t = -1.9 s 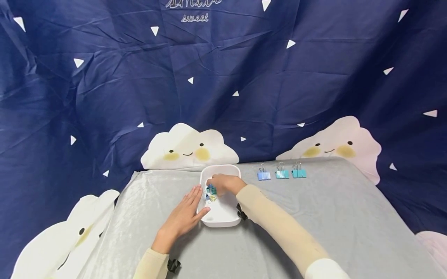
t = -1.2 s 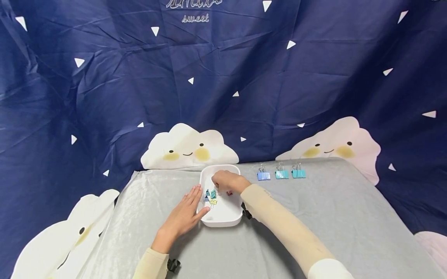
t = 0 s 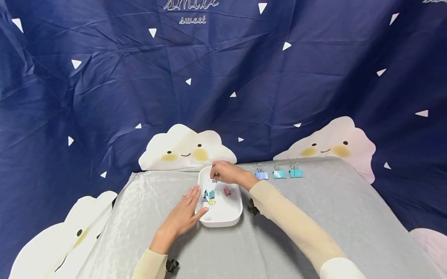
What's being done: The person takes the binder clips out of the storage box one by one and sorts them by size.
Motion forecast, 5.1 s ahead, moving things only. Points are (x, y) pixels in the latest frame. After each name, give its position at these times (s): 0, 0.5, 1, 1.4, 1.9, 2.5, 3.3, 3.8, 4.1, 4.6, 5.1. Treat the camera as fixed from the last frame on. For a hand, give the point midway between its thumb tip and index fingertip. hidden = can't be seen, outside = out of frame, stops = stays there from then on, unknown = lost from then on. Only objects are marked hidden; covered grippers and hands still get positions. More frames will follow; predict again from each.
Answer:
medium blue binder clip: (214, 180) (217, 178) (227, 175) (239, 173) (255, 176) (264, 182) (264, 188) stops
right hand: (219, 178) (222, 175) (233, 171) (244, 170) (262, 173) (272, 181) (272, 186) (272, 186) (272, 182) (258, 172) (234, 174)

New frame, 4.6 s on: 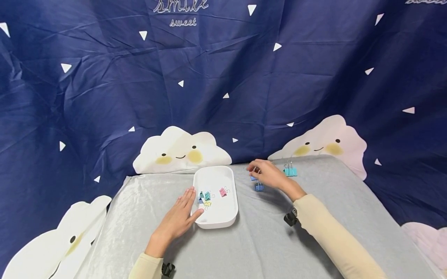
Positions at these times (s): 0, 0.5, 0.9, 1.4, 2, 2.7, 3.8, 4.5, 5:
medium teal binder clip: (207, 196) (207, 196) (207, 196) (207, 196) (206, 196) (207, 187) (209, 183) (214, 181) (223, 179)
right hand: (253, 172) (229, 175) (213, 178) (206, 194) (217, 198) (214, 187) (214, 183) (218, 178) (229, 175)

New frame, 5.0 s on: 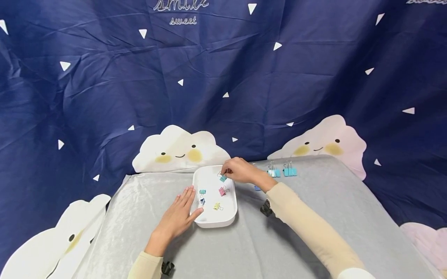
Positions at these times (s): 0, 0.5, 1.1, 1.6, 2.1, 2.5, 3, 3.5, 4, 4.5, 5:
medium teal binder clip: (223, 178) (237, 176) (257, 178) (269, 180) (274, 184) stops
right hand: (228, 174) (243, 172) (264, 174) (277, 176) (282, 181) (283, 183) (284, 183) (284, 183) (270, 172) (235, 172) (212, 180)

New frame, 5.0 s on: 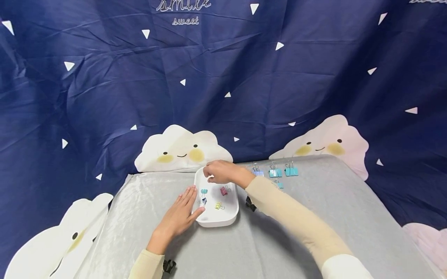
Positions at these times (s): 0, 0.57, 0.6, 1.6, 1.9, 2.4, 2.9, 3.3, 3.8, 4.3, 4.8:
pink binder clip: (224, 191) (224, 191) (224, 191) (223, 187) (223, 186) (225, 183) (226, 180) (229, 177) (234, 175) (246, 171) (259, 170)
right hand: (214, 180) (216, 191) (218, 191) (230, 187) (230, 187) (230, 184) (231, 179) (232, 175) (238, 171) (250, 168) (264, 166)

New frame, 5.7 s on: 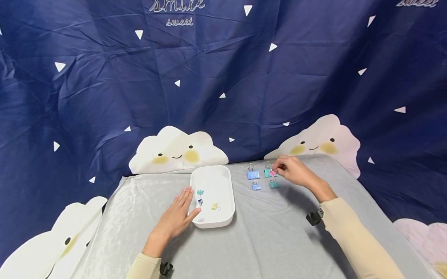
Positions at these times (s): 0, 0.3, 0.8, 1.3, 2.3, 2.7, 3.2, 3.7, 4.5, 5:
pink binder clip: (273, 173) (280, 174) (289, 177) (295, 179) (290, 183) (289, 183) (289, 183) (289, 183) hidden hidden
right hand: (279, 170) (286, 171) (297, 175) (302, 177) (297, 182) (297, 182) (297, 181) (296, 181) (266, 168) (234, 176)

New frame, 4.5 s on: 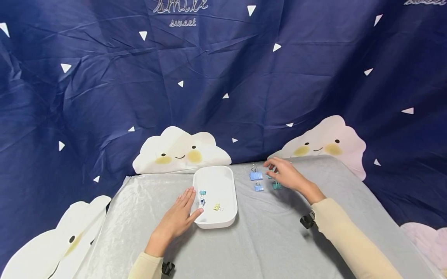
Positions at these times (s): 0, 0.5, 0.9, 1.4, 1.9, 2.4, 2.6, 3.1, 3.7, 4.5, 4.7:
small yellow binder clip: (217, 207) (217, 207) (217, 207) (216, 206) (215, 205) (213, 204) (214, 202) (216, 198) (219, 194) (234, 187) (240, 186)
right hand: (269, 169) (236, 176) (221, 188) (217, 208) (222, 208) (221, 207) (219, 205) (221, 197) (224, 192) (241, 184) (247, 183)

